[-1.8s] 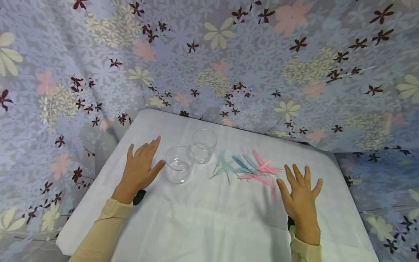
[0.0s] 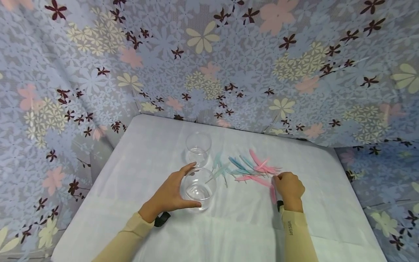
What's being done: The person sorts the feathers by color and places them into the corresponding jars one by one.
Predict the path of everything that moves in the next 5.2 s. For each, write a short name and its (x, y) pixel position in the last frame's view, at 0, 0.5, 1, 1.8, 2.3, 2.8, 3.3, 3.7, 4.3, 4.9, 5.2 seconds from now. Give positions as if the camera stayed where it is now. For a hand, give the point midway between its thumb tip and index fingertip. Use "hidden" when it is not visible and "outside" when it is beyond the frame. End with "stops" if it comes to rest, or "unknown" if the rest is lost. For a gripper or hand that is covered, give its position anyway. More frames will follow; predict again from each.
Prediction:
clear plastic jar: (198, 188) (204, 196) stops
pink feather: (273, 193) (273, 193) (269, 191) (275, 192) (286, 189) (279, 168) (260, 168) (230, 173) (207, 181) (202, 184) (201, 186)
left hand: (204, 183) (210, 191) stops
right hand: (280, 179) (276, 178) (274, 178) (285, 177) (309, 176) (305, 165) (282, 165) (252, 167) (225, 175) (213, 179) (211, 180)

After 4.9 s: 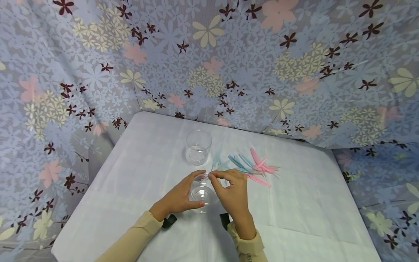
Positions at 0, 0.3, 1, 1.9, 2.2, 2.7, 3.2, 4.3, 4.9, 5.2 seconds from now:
pink feather: (203, 180) (202, 182) (200, 185) (200, 190) stops
right hand: (214, 175) (212, 176) (209, 179) (208, 183) (208, 184) (251, 164) (259, 167) (254, 171) (257, 168) (261, 164)

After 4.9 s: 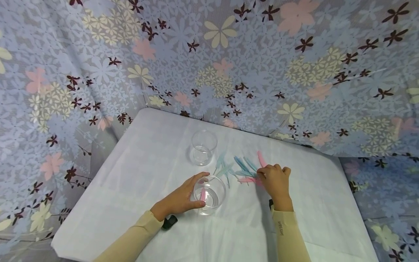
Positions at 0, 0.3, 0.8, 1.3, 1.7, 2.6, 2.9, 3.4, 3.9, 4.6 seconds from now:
pink feather: hidden hidden (265, 163) (252, 163) (234, 174) (211, 187) (209, 188) (208, 190) (207, 193) (211, 196)
right hand: (262, 173) (266, 168) (273, 158) (268, 161) (251, 172) (220, 183) (218, 184) (217, 185) (215, 187) (224, 184)

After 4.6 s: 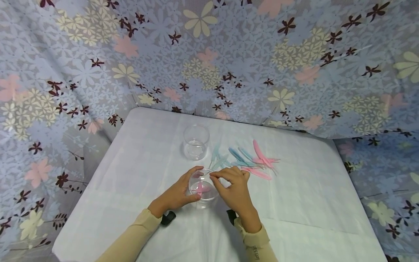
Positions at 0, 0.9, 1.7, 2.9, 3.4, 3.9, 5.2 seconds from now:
pink feather: (262, 162) (262, 162) (262, 161) (240, 156) (222, 172) (210, 180) (200, 185)
right hand: (216, 176) (284, 168) (288, 170) (271, 163) (250, 171) (231, 178) (212, 186)

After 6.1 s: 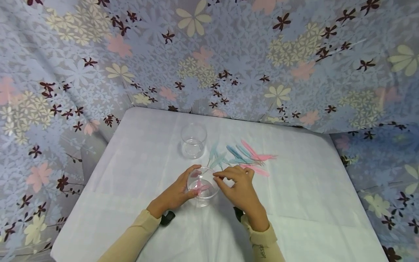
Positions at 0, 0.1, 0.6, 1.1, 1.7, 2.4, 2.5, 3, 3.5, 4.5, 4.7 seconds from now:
long pink feather: (249, 149) (249, 149) (249, 149) (249, 149) (248, 149) (252, 152) (253, 152) (255, 142) (238, 150) (210, 177) (205, 180)
right hand: (220, 177) (235, 168) (274, 160) (271, 162) (270, 164) (278, 158) (280, 157) (286, 152) (276, 156) (238, 174) (230, 177)

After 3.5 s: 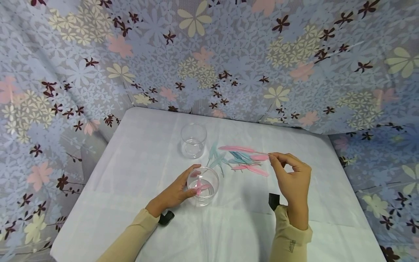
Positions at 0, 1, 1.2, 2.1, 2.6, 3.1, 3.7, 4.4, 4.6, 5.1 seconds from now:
long pink feather: (238, 149) (210, 176) (205, 179) (199, 185) stops
right hand: (275, 156) (238, 174) (230, 177) (218, 182) (214, 182) (221, 176) (281, 153) (283, 155) stops

